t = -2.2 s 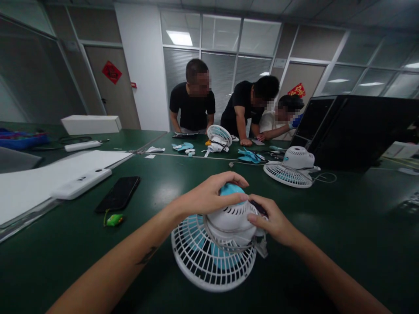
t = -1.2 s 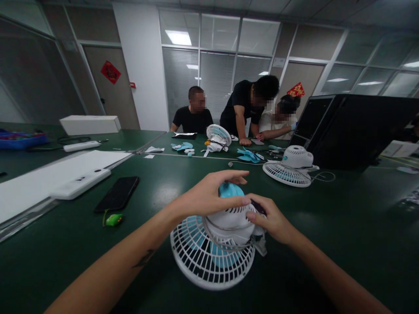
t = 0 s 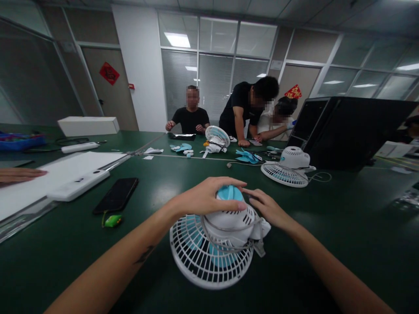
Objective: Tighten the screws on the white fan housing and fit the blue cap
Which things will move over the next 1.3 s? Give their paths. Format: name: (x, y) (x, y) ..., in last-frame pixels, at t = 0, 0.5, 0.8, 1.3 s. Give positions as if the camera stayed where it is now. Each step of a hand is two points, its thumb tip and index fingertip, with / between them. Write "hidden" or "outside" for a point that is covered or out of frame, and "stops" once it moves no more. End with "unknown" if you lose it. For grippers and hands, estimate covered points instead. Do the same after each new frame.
left hand: (248, 209)/(250, 187) (248, 209)/(249, 189) (246, 209)/(249, 188) (239, 206)/(249, 188)
right hand: (248, 197)/(239, 195) (242, 207)/(234, 208) (242, 206)/(237, 209) (246, 198)/(248, 202)

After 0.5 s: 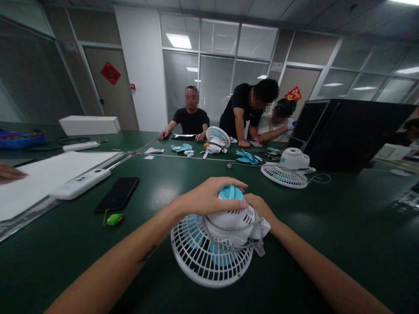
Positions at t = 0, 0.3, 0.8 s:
left hand: (249, 208)/(249, 189) (247, 208)/(249, 188) (239, 205)/(249, 188)
right hand: (241, 207)/(234, 208) (242, 207)/(237, 209) (246, 199)/(248, 202)

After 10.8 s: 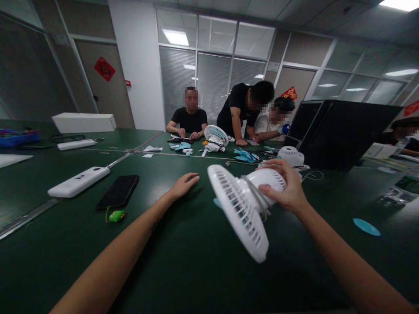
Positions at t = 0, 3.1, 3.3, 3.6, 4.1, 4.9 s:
white desk fan with blue blades: (247, 202) hidden (213, 236) (213, 235) (215, 230) (217, 233)
small metal screw: hidden hidden hidden hidden (240, 157) (221, 186)
right hand: (259, 185)/(267, 165) (271, 217)/(271, 220) (271, 213)/(271, 215) (267, 195)/(268, 198) (240, 158)/(238, 163) (225, 182)/(221, 189)

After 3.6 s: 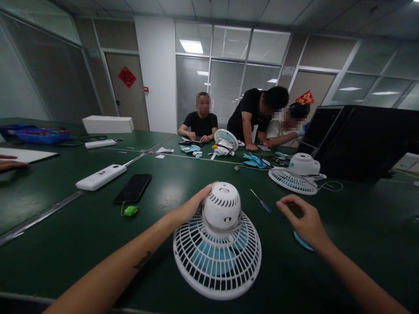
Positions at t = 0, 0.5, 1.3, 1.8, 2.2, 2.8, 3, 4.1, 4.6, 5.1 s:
purple-handled screwdriver: (261, 201) (261, 201) (261, 201) (261, 201) (261, 201) (260, 185) (264, 168) (237, 159) stops
small metal screw: hidden (249, 163) (229, 190) hidden hidden hidden hidden (229, 188) stops
left hand: (214, 185)/(224, 187) (226, 226)/(229, 185) (229, 230)/(232, 188) stops
right hand: (276, 203)/(277, 206) (249, 163)/(247, 168) (233, 187)/(229, 193) (234, 189)/(221, 191) (252, 194)/(258, 192) (262, 182)/(263, 183) (274, 149)/(270, 156) (237, 151)/(240, 134) (234, 152)/(235, 135) (233, 153)/(235, 137)

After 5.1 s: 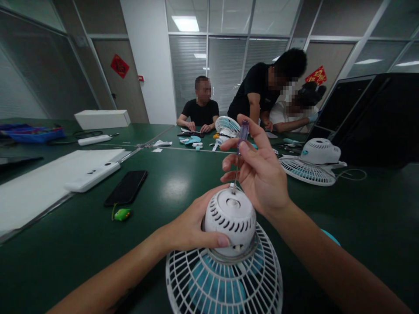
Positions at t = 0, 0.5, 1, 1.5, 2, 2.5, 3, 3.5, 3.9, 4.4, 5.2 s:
purple-handled screwdriver: (240, 149) (237, 151) (243, 155) (255, 156) (260, 159) (255, 159) (245, 160) (245, 159) (247, 158) (249, 158) (253, 158)
left hand: (232, 249)/(236, 188) (233, 248)/(236, 187) (225, 197)/(234, 182) (254, 195)/(250, 197) (250, 198)/(249, 202) (248, 197)/(247, 199) (249, 198)/(247, 203) (248, 198)/(242, 201) (248, 195)/(243, 200) stops
right hand: (237, 141)/(239, 118) (227, 149)/(237, 124) (244, 137)/(244, 123) (251, 137)/(246, 127) (257, 143)/(263, 132) (250, 147)/(246, 127) (241, 152)/(233, 122) (246, 148)/(236, 125) (241, 147)/(238, 125) (249, 145)/(245, 126) (240, 154)/(261, 129)

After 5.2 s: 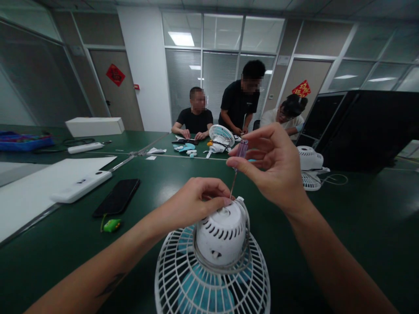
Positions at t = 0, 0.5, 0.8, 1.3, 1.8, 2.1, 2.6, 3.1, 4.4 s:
white desk fan with blue blades: (216, 261) (215, 260) (214, 260) (213, 262) (210, 265) (210, 267) (212, 264) (205, 267) (213, 266)
round blue cap: (304, 244) (304, 244) (304, 244) (304, 244) (304, 244) (311, 246) (293, 229) (220, 210) (220, 215)
purple-handled screwdriver: (237, 167) (235, 170) (232, 170) (257, 155) (307, 216) (323, 235) (306, 216) (238, 192) hidden
left hand: (232, 202)/(232, 206) (230, 203)/(229, 206) (233, 203)/(229, 206) (231, 206)/(237, 207) (225, 207)/(237, 206) (224, 206)/(236, 207) (229, 200)/(239, 196) (227, 184)/(226, 184) (218, 204)/(232, 209)
right hand: (224, 164)/(243, 142) (228, 160)/(232, 142) (224, 165)/(229, 146) (265, 132)/(286, 120) (303, 200)/(305, 204) (301, 233)/(319, 247) (287, 220)/(287, 216) (220, 213)/(224, 200) (213, 251)/(217, 208)

